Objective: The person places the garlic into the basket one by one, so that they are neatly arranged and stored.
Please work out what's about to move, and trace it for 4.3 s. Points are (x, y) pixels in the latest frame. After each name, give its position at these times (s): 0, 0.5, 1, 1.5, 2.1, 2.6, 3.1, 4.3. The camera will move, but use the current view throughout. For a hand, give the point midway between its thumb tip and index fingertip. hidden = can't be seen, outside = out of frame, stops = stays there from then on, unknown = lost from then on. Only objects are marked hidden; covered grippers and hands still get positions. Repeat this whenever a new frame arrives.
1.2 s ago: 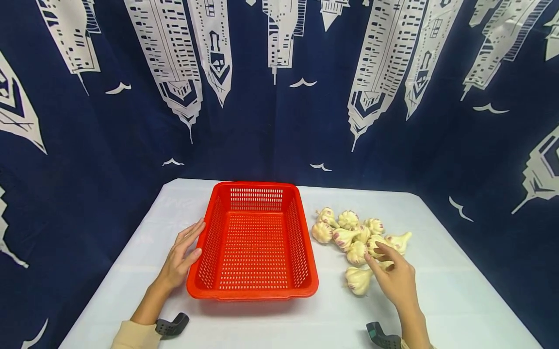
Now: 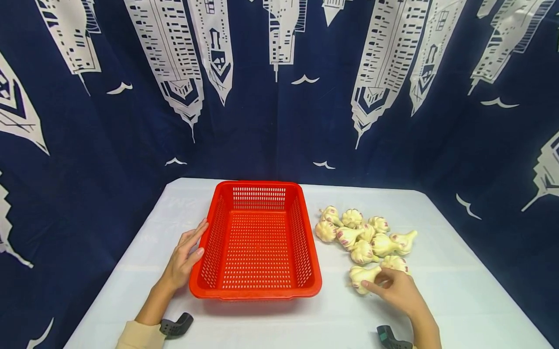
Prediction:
white garlic bulb: (362, 279) (361, 278) (361, 279) (360, 278) (361, 271) (359, 260) (357, 249) (340, 236)
right hand: (373, 281) (369, 285) (368, 288) (367, 286) (369, 274) (368, 265) (367, 257) (348, 241)

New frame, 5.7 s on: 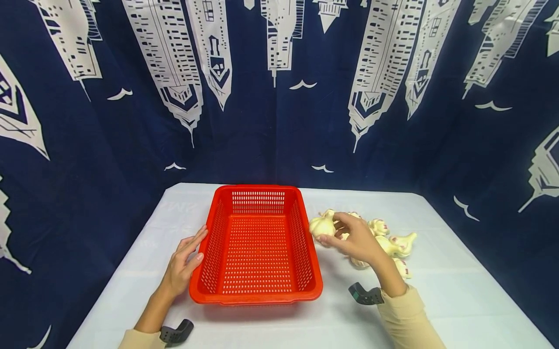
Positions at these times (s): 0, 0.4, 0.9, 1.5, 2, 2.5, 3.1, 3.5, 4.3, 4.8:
white garlic bulb: (322, 227) (319, 221) (313, 217) (300, 216) (298, 218) (294, 221) (290, 214) (283, 211) (274, 205) (265, 202)
right hand: (331, 231) (327, 225) (321, 222) (309, 220) (305, 221) (301, 223) (296, 216) (290, 212) (280, 207) (272, 204)

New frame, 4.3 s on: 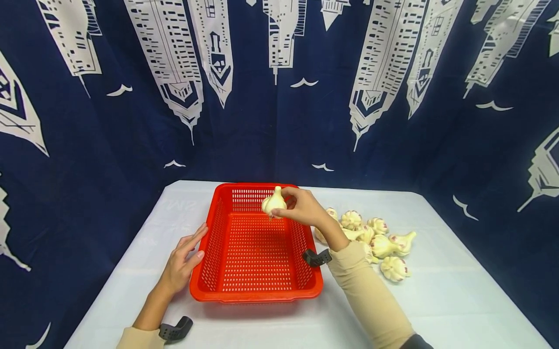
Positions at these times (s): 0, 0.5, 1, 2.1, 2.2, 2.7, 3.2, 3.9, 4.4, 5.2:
white garlic bulb: (274, 204) (265, 200) (257, 197) (240, 206) (238, 208) (231, 213) (235, 212) (236, 208) (237, 213) (237, 212)
right hand: (281, 205) (272, 202) (264, 198) (245, 206) (243, 207) (238, 214) (242, 213) stops

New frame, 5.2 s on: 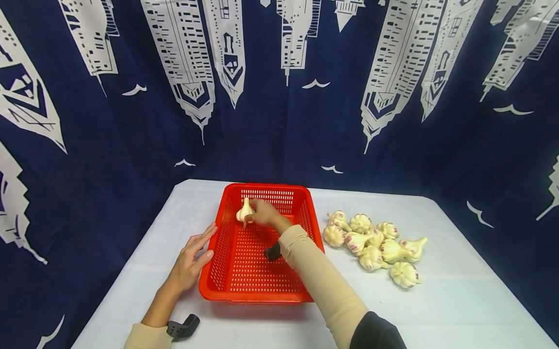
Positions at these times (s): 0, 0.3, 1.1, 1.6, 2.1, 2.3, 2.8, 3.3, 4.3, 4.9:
right hand: (252, 211) (255, 207) (264, 200) (272, 206) (284, 207) (291, 207) (307, 211) (324, 217) (340, 220) (336, 226)

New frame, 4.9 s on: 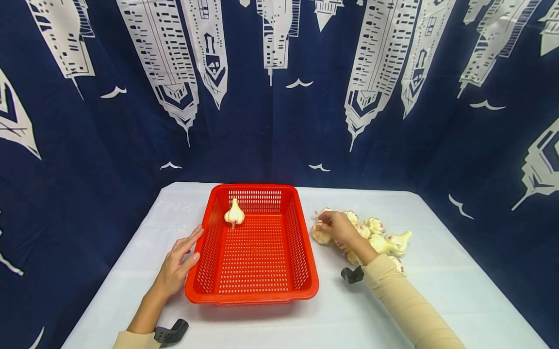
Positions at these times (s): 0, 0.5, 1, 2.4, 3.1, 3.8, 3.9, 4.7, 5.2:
white garlic bulb: (321, 233) (321, 233) (320, 232) (317, 218) (314, 205) (304, 202) (303, 202) (300, 195) (294, 193)
right hand: (324, 224) (321, 226) (321, 227) (322, 214) (319, 207) (313, 204) (312, 203) (310, 192) (303, 193)

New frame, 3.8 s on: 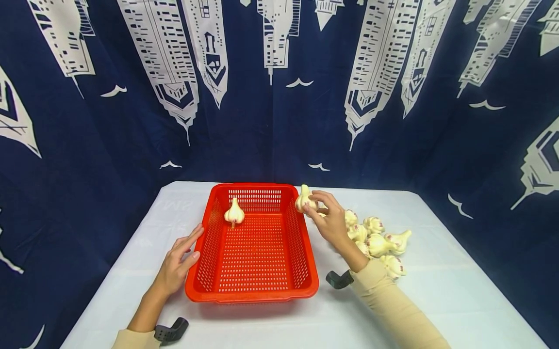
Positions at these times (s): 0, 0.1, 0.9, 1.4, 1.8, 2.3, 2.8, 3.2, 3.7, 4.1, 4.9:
white garlic bulb: (305, 201) (304, 201) (302, 194) (296, 192) (292, 191) (290, 190) (286, 185) (278, 182) (267, 183) (260, 186) (255, 189)
right hand: (313, 203) (312, 203) (310, 192) (303, 192) (298, 188) (295, 188) (291, 185) (283, 182) (272, 184) (265, 186) (258, 191)

